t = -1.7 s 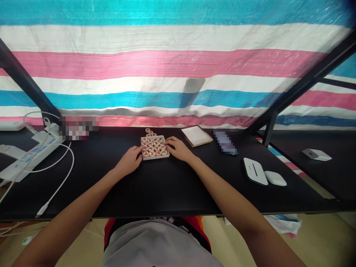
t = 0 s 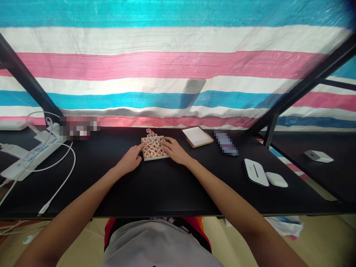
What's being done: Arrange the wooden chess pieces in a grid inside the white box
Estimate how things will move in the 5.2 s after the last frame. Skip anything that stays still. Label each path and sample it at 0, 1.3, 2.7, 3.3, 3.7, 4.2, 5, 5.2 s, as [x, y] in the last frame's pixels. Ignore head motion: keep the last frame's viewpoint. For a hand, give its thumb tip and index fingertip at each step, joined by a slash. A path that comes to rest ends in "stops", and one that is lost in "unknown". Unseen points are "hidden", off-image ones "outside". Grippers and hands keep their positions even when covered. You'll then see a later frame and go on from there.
round wooden chess piece with red character: [149, 131] [149, 131] [149, 131] [136, 135] [141, 139] [160, 166] [159, 162] [159, 162]
left hand: [138, 156]/[145, 143] [136, 149]/[144, 138] [139, 136]/[148, 131] [136, 138]/[137, 136] [144, 142]/[144, 134] [162, 171]/[166, 165] [162, 167]/[164, 159] [162, 167]/[164, 161]
right hand: [164, 147]/[159, 143] [165, 145]/[160, 142] [173, 146]/[165, 138] [172, 146]/[165, 138] [171, 146]/[165, 138] [171, 146]/[165, 138] [162, 165]/[162, 168] [159, 166]/[161, 169]

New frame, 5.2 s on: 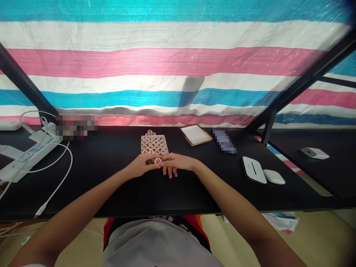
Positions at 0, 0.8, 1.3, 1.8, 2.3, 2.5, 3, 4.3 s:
round wooden chess piece with red character: [157, 161] [158, 163] [160, 165] [159, 163] [160, 163] [159, 163] [159, 163] [148, 140]
left hand: [160, 166]/[163, 160] [157, 163]/[154, 166] [154, 167]/[156, 166] [156, 164]/[157, 164] [156, 165]/[158, 163] [156, 165]/[160, 161] [158, 169]/[161, 162] [149, 140]/[149, 139]

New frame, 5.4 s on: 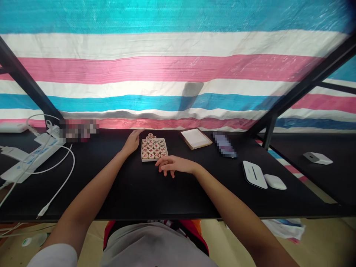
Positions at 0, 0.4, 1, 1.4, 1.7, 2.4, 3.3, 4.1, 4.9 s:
round wooden chess piece with dark character: [147, 137] [147, 137] [138, 139] [157, 163] [158, 168] [157, 165] [157, 167] stops
left hand: [138, 136]/[146, 130] [140, 141]/[149, 137] [140, 139]/[140, 140] [157, 166]/[158, 165] [159, 170]/[156, 168] [157, 169]/[153, 167] [158, 166]/[153, 172] [157, 163]/[152, 172] [158, 169]/[155, 171]
right hand: [161, 169]/[156, 167] [161, 168]/[156, 166] [160, 169]/[155, 167] [159, 167]/[159, 170] [158, 168]/[161, 172] [158, 167]/[161, 171] [158, 167]/[160, 172] [159, 169]/[159, 170] [159, 173]/[159, 168]

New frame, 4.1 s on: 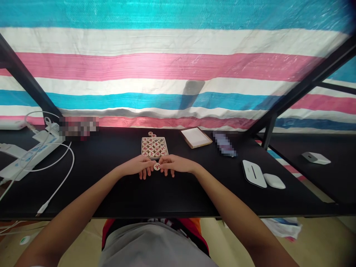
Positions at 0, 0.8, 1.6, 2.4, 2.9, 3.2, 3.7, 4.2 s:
left hand: [157, 162]/[152, 171] [158, 168]/[155, 170] [156, 166]/[158, 165] [158, 170]/[159, 166] stops

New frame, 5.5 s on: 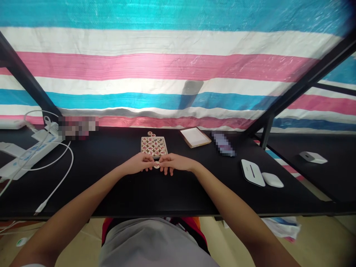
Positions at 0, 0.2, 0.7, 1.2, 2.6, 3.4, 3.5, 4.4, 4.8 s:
round wooden chess piece with dark character: [156, 165] [156, 162] [159, 162] [157, 160] [158, 159] [156, 159] [156, 159] [143, 149] hidden
left hand: [158, 164]/[154, 168] [157, 161]/[153, 164] [157, 164]/[158, 162] [157, 162]/[155, 162] [156, 164]/[157, 159] [154, 163]/[156, 159] [155, 163]/[156, 159] [147, 151]/[147, 145] [148, 151]/[147, 147]
right hand: [158, 165]/[159, 168] [158, 161]/[159, 167] [158, 160]/[162, 165] [157, 161]/[160, 162] [158, 158]/[159, 163] [158, 158]/[157, 160] [158, 158]/[157, 159] [166, 145]/[164, 141] [164, 144]/[162, 141]

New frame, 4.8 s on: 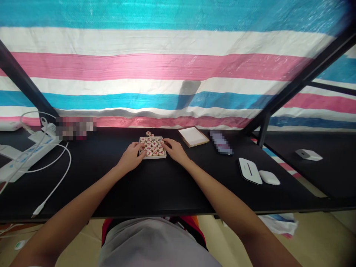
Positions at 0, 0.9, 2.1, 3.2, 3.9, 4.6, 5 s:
round wooden chess piece: [152, 136] [152, 136] [152, 136] [152, 136] [152, 135] [163, 134] [171, 142]
left hand: [146, 151]/[146, 148] [146, 152]/[147, 149] [147, 153]/[147, 146] [144, 150]/[148, 147] [139, 150]/[144, 143] [146, 154]/[153, 149] [153, 166]/[160, 165]
right hand: [163, 144]/[161, 141] [163, 144]/[159, 143] [165, 146]/[159, 143] [165, 146]/[160, 142] [150, 134]/[155, 134] [162, 133]/[164, 135] [172, 142]/[172, 140]

